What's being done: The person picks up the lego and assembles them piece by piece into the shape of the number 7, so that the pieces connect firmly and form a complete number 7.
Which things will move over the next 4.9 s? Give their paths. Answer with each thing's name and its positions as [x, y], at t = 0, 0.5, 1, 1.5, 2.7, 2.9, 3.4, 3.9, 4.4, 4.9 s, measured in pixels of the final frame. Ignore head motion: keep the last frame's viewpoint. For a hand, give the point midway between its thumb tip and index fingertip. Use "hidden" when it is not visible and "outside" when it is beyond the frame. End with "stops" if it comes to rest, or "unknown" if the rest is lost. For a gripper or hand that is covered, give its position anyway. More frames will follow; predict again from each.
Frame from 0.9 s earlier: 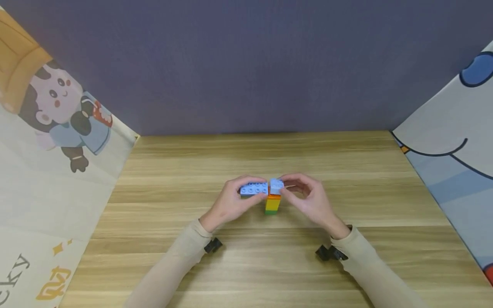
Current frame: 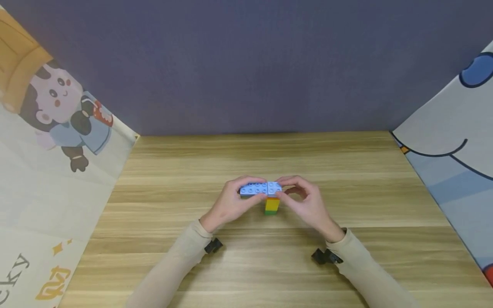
small light-blue square lego brick: [274, 187] [273, 189] [276, 189] [276, 189] [277, 189] [276, 188] [274, 185] [272, 178] [272, 172] [269, 170]
multicolored 7-shaped lego assembly: [269, 198] [268, 199] [270, 200] [270, 199] [271, 199] [271, 198] [271, 196] [270, 191] [270, 188] [268, 185]
left hand: [269, 191] [269, 191] [271, 191] [261, 194] [253, 197] [254, 197] [251, 192] [251, 182] [252, 174] [250, 172]

